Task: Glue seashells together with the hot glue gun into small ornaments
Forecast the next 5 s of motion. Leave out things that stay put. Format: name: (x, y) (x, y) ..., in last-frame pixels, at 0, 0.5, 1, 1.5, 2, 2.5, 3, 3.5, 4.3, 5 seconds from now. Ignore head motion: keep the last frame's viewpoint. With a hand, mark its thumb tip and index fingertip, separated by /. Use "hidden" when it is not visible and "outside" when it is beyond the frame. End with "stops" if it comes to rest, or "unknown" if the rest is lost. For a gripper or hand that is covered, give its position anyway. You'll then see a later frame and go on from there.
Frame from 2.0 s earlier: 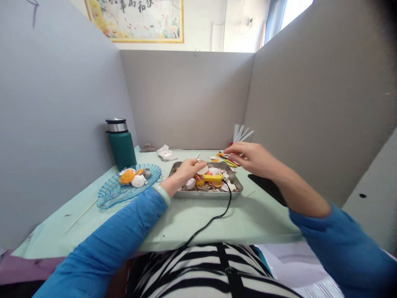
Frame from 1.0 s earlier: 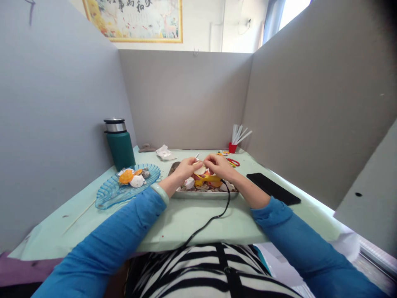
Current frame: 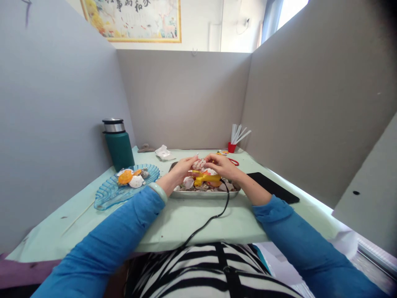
left hand: (200, 156)/(202, 161) (203, 161)/(200, 161) (202, 160)/(199, 162) (205, 163)/(202, 161) stops

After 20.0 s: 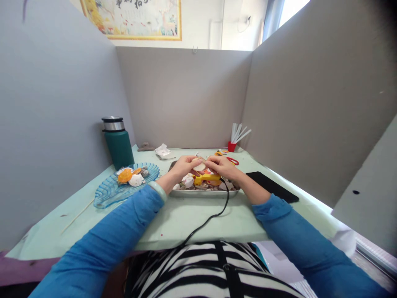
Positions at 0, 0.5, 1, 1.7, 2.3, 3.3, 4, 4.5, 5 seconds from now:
pink and white seashell ornament: (200, 166) (203, 161) (203, 159) (200, 163) (158, 160) (142, 172) stops
yellow hot glue gun: (207, 177) (207, 177) (207, 177) (207, 177) (207, 177) (207, 177) (199, 175) (206, 154) (211, 152)
left hand: (204, 161)/(204, 164) (201, 154)/(210, 160) (204, 161)/(202, 153) (199, 158)/(198, 161) (158, 160)/(157, 159) (143, 165)/(140, 168) (181, 181)/(182, 174) (185, 168)/(186, 166) (192, 162)/(193, 163)
right hand: (207, 163)/(213, 170) (210, 156)/(211, 163) (211, 154)/(208, 162) (207, 161)/(207, 164) (205, 161)/(205, 164) (206, 164)/(206, 167) (205, 184)/(203, 168) (210, 159)/(206, 158) (207, 162)/(209, 165)

